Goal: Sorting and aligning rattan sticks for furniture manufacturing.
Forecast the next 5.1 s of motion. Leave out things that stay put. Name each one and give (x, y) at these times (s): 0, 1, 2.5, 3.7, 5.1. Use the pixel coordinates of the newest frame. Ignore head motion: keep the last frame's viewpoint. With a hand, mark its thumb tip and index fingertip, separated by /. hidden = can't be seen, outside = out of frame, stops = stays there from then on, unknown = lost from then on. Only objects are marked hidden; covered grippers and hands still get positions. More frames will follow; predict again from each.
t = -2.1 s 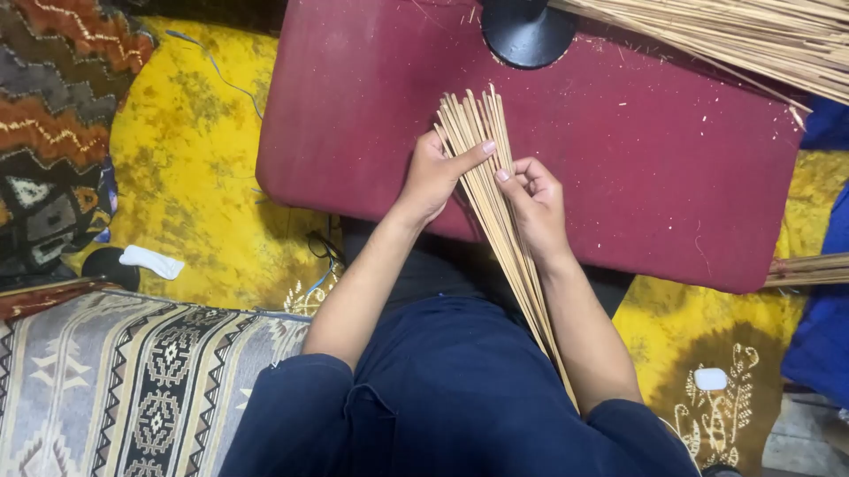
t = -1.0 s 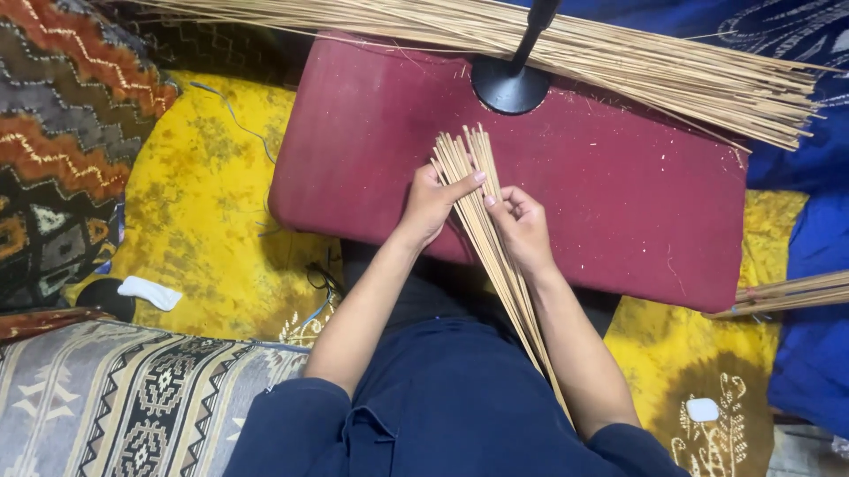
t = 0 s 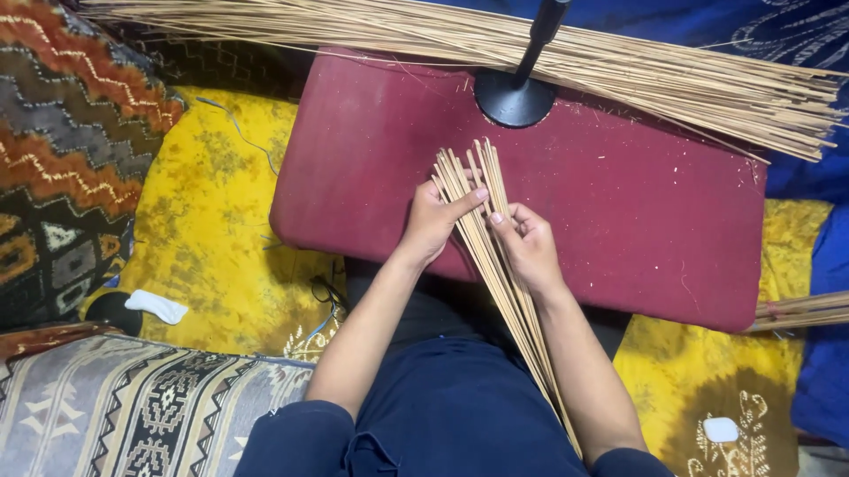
right hand: (492, 215)/(490, 218) (499, 206)/(488, 206) (498, 211)/(515, 226) (487, 216)/(493, 222) (476, 224)/(488, 216)

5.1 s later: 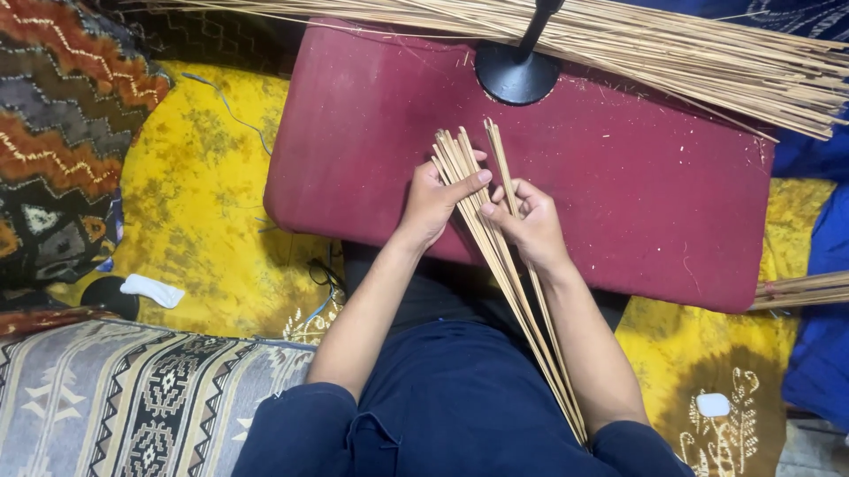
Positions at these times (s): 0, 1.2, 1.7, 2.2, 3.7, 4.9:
left hand: (492, 173)/(482, 150) (494, 172)/(483, 157) (492, 175)/(478, 160) (481, 162)/(472, 142) (482, 165)/(479, 154) (468, 169)/(474, 152)

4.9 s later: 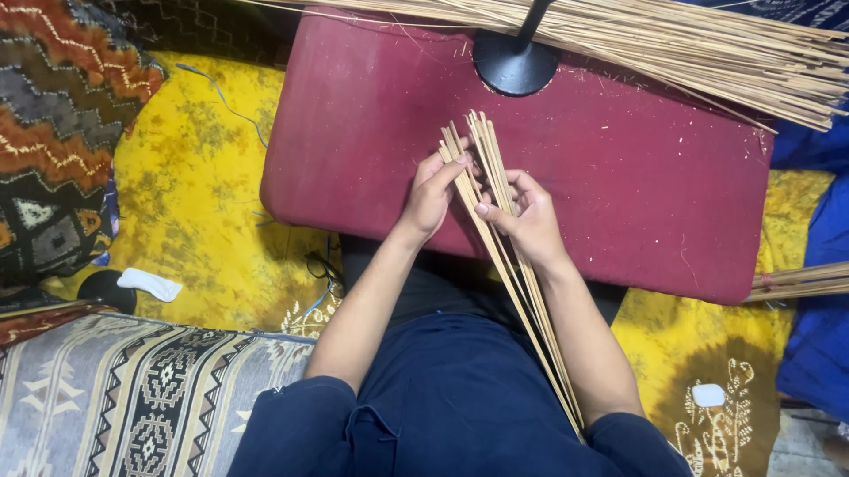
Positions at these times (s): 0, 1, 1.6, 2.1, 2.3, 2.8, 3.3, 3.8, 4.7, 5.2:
small bundle of rattan sticks: (520, 270) (521, 271) (523, 270) (524, 270) (524, 270) (520, 271) (527, 281) (522, 287) (500, 252) (495, 232)
left hand: (466, 160)/(473, 143) (469, 157)/(471, 137) (475, 160)/(476, 139) (457, 148)/(471, 139) (455, 146)/(472, 138) (467, 151)/(486, 139) (472, 156)/(471, 145) (348, 130)/(364, 95) (186, 128)/(182, 104) (178, 152)/(189, 140)
right hand: (473, 208)/(487, 178) (482, 198)/(488, 173) (476, 204)/(486, 174) (470, 217)/(485, 175) (478, 209)/(488, 177) (468, 224)/(483, 175) (471, 209)/(467, 189) (450, 231)/(454, 232) (422, 235)/(438, 234) (371, 210)/(386, 200)

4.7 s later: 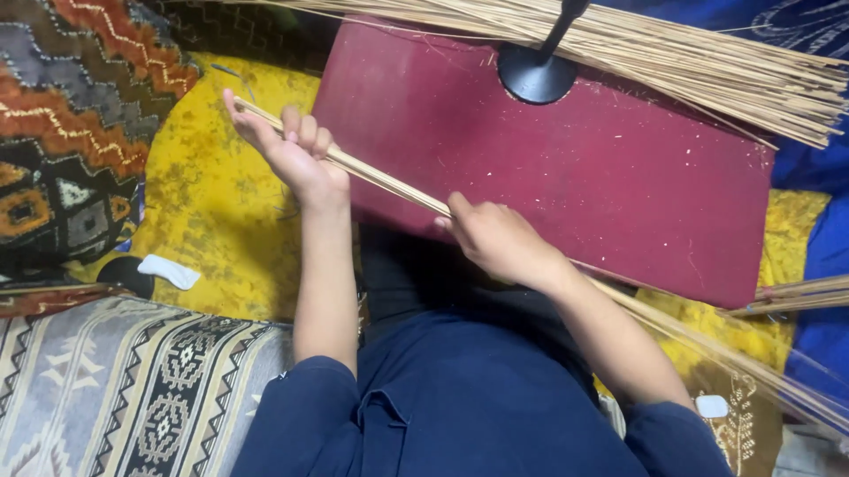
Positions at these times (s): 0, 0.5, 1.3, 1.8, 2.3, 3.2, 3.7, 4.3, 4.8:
small bundle of rattan sticks: (517, 244) (510, 230) (526, 222) (543, 232) (558, 235) (533, 216) (551, 216) (553, 208) (588, 224)
left hand: (234, 114)/(230, 93) (218, 139)/(227, 129) (165, 142)/(148, 131) (179, 137)/(182, 124) (250, 124)/(254, 113) (215, 121)/(218, 111) (255, 104)/(179, 107) (525, 211)/(541, 199) (600, 190)/(611, 170)
right hand: (445, 225)/(459, 225) (397, 200)/(410, 192) (511, 211)/(517, 209) (525, 226)/(518, 217) (515, 226)/(521, 213) (538, 235)/(565, 226) (600, 233)/(590, 218) (599, 227)/(596, 204) (745, 171)/(799, 143)

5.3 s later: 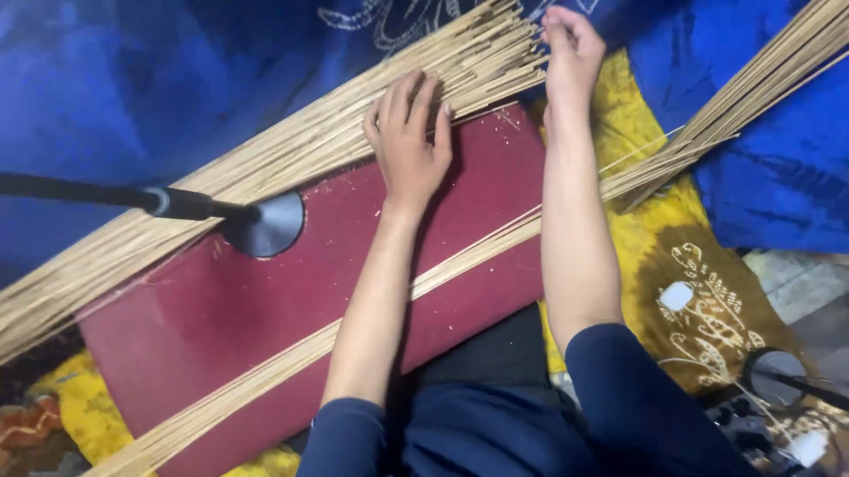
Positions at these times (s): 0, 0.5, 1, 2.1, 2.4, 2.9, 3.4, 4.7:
left hand: (446, 107)/(437, 77) (435, 93)/(431, 79) (430, 91)/(431, 79) (421, 89)/(420, 84) (412, 92)/(418, 92) (411, 91)/(415, 87) (412, 90)/(415, 84) (420, 91)/(422, 98)
right hand: (551, 18)/(549, 8) (559, 28)/(553, 21) (522, 45)/(518, 36) (543, 9)/(545, 14) (580, 5)/(579, 13) (559, 48)/(543, 37) (501, 75)/(507, 56) (523, 40)/outside

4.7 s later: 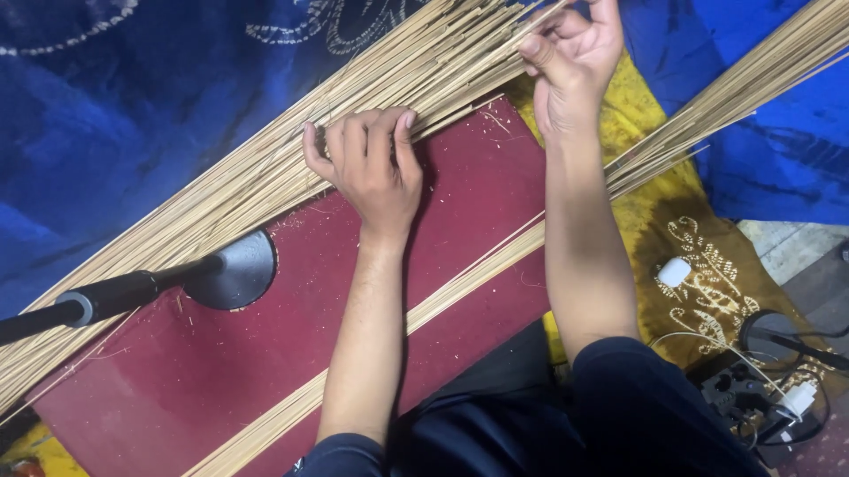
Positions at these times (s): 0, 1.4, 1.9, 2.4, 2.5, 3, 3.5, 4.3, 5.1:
single rattan stick: hidden (452, 82) (440, 90) (310, 156) (282, 152) (210, 94) (177, 90) (31, 384) (322, 326)
left hand: (404, 113)/(406, 117) (414, 111)/(408, 114) (416, 117)/(407, 121) (372, 159)/(383, 135) (347, 166)/(367, 141) (149, 204)/(183, 193) (130, 292)/(158, 264) (52, 417)/(92, 374) outside
right hand: (518, 35)/outside (538, 10)/outside outside (666, 2)/outside (663, 6)/outside outside/(652, 22) outside (620, 71)/(583, 68) (460, 377)/(445, 364)

